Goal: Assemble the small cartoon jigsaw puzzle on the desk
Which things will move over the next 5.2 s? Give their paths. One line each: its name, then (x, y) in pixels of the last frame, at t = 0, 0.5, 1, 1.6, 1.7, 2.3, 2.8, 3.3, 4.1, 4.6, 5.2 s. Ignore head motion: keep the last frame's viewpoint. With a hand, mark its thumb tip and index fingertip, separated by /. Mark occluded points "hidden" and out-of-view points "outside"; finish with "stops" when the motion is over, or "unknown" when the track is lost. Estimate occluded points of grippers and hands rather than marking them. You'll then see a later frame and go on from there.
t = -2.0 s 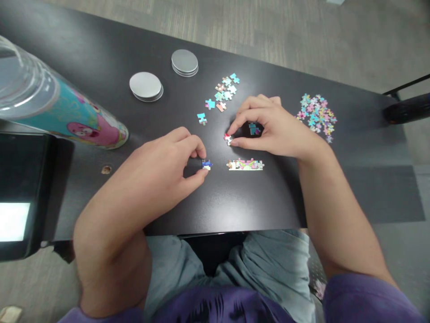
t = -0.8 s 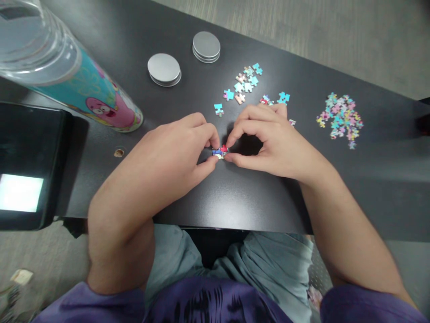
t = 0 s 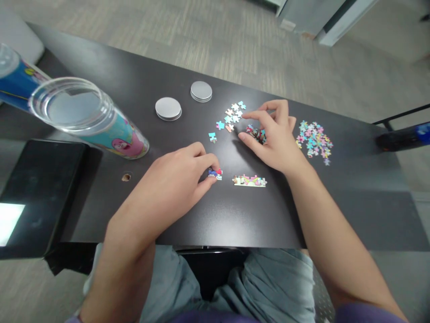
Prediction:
pale green and white puzzle piece: hidden hidden hidden (256, 118) (256, 119) (254, 122) (229, 168) (225, 178) stops
right hand: (238, 134)/(239, 118) (231, 131)/(230, 108) (249, 125)/(243, 111) (259, 122)/(253, 118) (259, 122)/(252, 118) (246, 129)/(250, 114) (228, 172)/(238, 168) (226, 186)/(234, 179) (225, 158)/(240, 155) (252, 125)/(265, 127) (269, 117)/(275, 119)

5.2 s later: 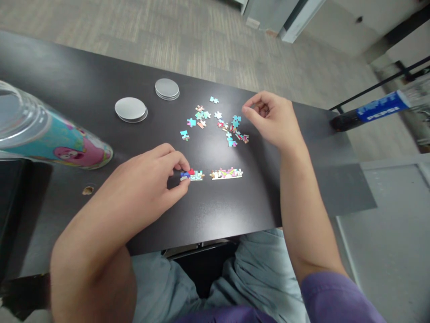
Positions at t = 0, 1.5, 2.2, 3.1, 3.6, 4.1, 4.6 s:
brown and teal puzzle piece: hidden (213, 145) (204, 177) (205, 176) stops
left hand: (186, 176)/(186, 176) (187, 177)/(186, 174) (183, 177)/(186, 174) (186, 177)/(187, 174) (188, 178)/(187, 174) (190, 176)/(187, 172) (210, 165)/(199, 168)
right hand: (238, 110)/(244, 112) (217, 151)/(209, 144) (208, 181)/(209, 177) (209, 173)/(214, 171) (209, 176)/(213, 170) (218, 157)/(221, 154) (231, 126)/(238, 121)

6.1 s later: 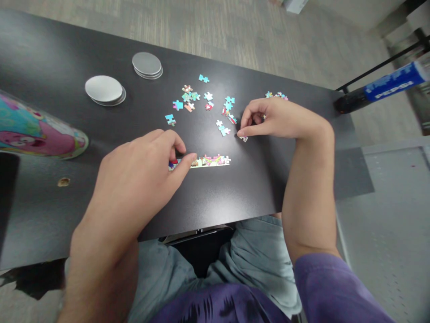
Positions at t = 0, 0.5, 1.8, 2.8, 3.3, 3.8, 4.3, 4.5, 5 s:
pink and white corner puzzle piece: (243, 136) (242, 144) (232, 158) (245, 157) stops
left hand: (183, 152)/(178, 156) (189, 153)/(179, 157) (183, 163)/(173, 152) (177, 151)/(169, 152) (181, 138)/(153, 164) (339, 289)/(362, 258) (266, 199)/(252, 222) (298, 166)/(266, 178) (319, 164)/(330, 176)
right hand: (232, 139)/(242, 135) (235, 155)/(241, 140) (225, 165)/(233, 156) (240, 152)/(247, 146) (244, 126)/(251, 134) (263, 97)/(246, 116) (249, 93)/(246, 108) (228, 122)/(229, 124) (226, 138)/(231, 137)

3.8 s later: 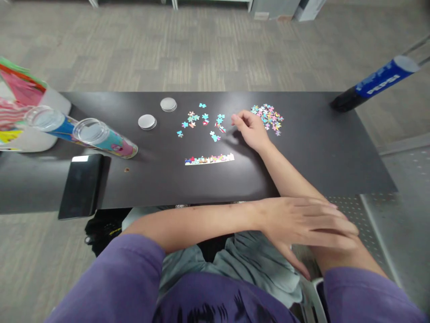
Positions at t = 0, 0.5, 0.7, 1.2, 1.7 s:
left hand: (315, 268)/(345, 245) (262, 194)/(254, 218) (277, 161)/(263, 176) (292, 157)/(319, 171) (328, 181)/(286, 179)
right hand: (230, 114)/(234, 126) (222, 113)/(231, 121) (216, 132)/(221, 133) (220, 144)/(224, 142) (217, 143)/(225, 141)

